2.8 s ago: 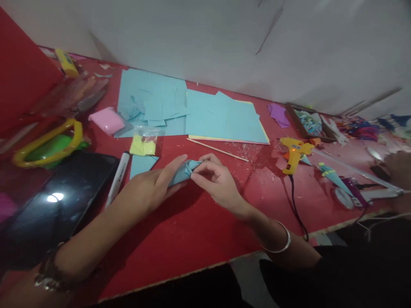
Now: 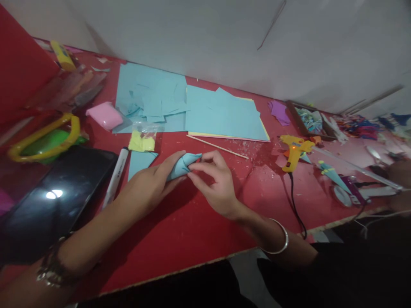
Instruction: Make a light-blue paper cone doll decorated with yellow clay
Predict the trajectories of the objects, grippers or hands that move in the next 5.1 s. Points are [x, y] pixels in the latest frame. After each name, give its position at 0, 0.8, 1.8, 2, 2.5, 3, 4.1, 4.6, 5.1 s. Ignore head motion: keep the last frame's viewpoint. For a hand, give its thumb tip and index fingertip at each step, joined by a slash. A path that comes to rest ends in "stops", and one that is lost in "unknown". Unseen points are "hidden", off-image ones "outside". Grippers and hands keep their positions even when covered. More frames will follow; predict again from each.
light-blue rolled paper cone: [180, 168] [178, 169] [183, 189] [187, 188] [189, 169] [194, 162] [180, 169] [177, 172] [187, 170]
left hand: [182, 175]/[181, 155] [184, 177]/[182, 174] [180, 182]/[185, 190] [179, 185]/[185, 193] [192, 193]/[186, 202] [193, 191]/[190, 199] [178, 171]/[184, 163] [179, 172]/[183, 166] [179, 172]/[179, 155]
right hand: [191, 173]/[185, 173] [190, 179]/[184, 171] [177, 197]/[173, 182] [175, 199]/[172, 184] [177, 190]/[172, 181] [183, 179]/[179, 179] [184, 176]/[184, 174] [174, 194]/[179, 181] [179, 183]/[176, 168]

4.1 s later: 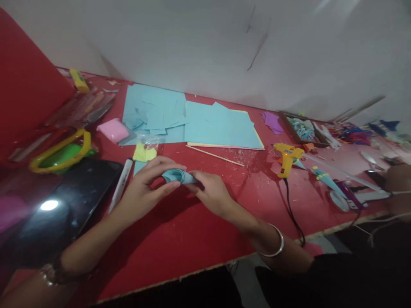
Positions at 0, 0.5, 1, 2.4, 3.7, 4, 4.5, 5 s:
light-blue rolled paper cone: [180, 177] [177, 179] [186, 177] [188, 181] [188, 178] [188, 180] [190, 178] [190, 177]
left hand: [178, 179]/[184, 171] [179, 179]/[183, 174] [179, 179]/[179, 164] [176, 179]/[181, 183] [176, 181]/[184, 187] stops
right hand: [184, 183]/[184, 182] [175, 200]/[179, 188] [179, 189]/[177, 176] [177, 192]/[177, 182] [181, 187]/[182, 185] [185, 185]/[187, 191] [188, 179]/[191, 185] [187, 180]/[191, 185]

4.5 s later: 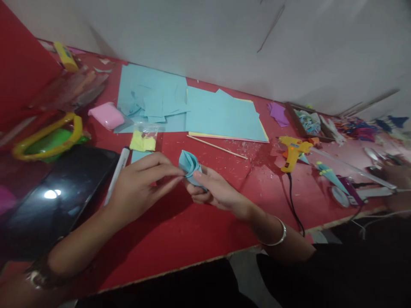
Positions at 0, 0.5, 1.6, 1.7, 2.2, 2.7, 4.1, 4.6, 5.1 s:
light-blue rolled paper cone: [192, 169] [192, 169] [195, 191] [192, 191] [192, 189] [170, 170] [184, 167] stops
left hand: [178, 173]/[184, 175] [179, 176]/[185, 178] [192, 201]/[197, 200] [191, 199]/[196, 197] [183, 188]/[199, 181] [174, 159]/[177, 154] [184, 165]/[193, 168] [181, 168]/[192, 164] [180, 170]/[188, 162]
right hand: [189, 171]/[192, 178] [189, 172]/[193, 178] [200, 218]/[192, 218] [190, 217]/[186, 224] [195, 207]/[199, 222] [176, 190]/[181, 163] [191, 168]/[194, 170] [191, 171]/[192, 174] [189, 172]/[192, 174]

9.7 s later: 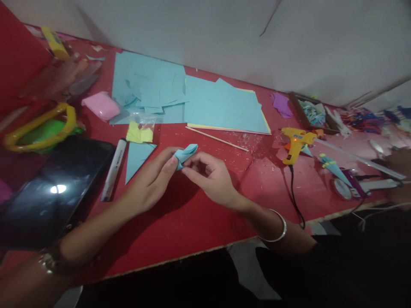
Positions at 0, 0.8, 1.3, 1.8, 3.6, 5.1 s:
light-blue rolled paper cone: [182, 157] [174, 169] [183, 175] [186, 160] [203, 139] [203, 139]
clear bag of yellow clay: [141, 129] [141, 129] [141, 129] [141, 129] [153, 121] [167, 147]
left hand: [177, 157]/[189, 155] [176, 152]/[174, 181] [183, 168]/[181, 176] [187, 180]/[192, 176] [149, 133]/[162, 116] [165, 138]/[167, 144]
right hand: [183, 169]/[185, 169] [193, 164]/[187, 148] [175, 186]/[172, 173] [178, 171]/[179, 165] [196, 152]/[196, 137] [182, 171]/[169, 155]

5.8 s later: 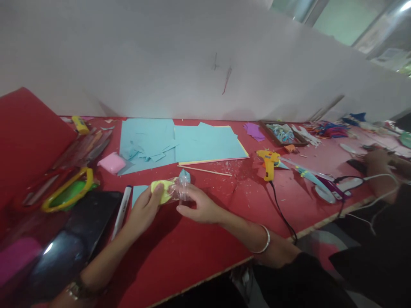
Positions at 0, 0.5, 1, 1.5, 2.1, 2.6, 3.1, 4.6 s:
clear bag of yellow clay: [169, 191] [169, 200] [168, 195] [169, 195] [168, 215] [167, 213] [170, 216] [171, 213]
left hand: [166, 182]/[167, 195] [168, 187]/[172, 202] [164, 184]/[163, 203] [169, 187]/[167, 204] [173, 193]/[172, 205] [172, 189]/[174, 196] [176, 194]/[177, 204] [166, 189]/[171, 197]
right hand: [177, 208]/[167, 189] [173, 224]/[160, 206] [177, 207]/[169, 187] [180, 204]/[170, 191] [181, 211]/[170, 212] [180, 206]/[166, 201] [179, 216]/[168, 217] [185, 226]/[164, 219]

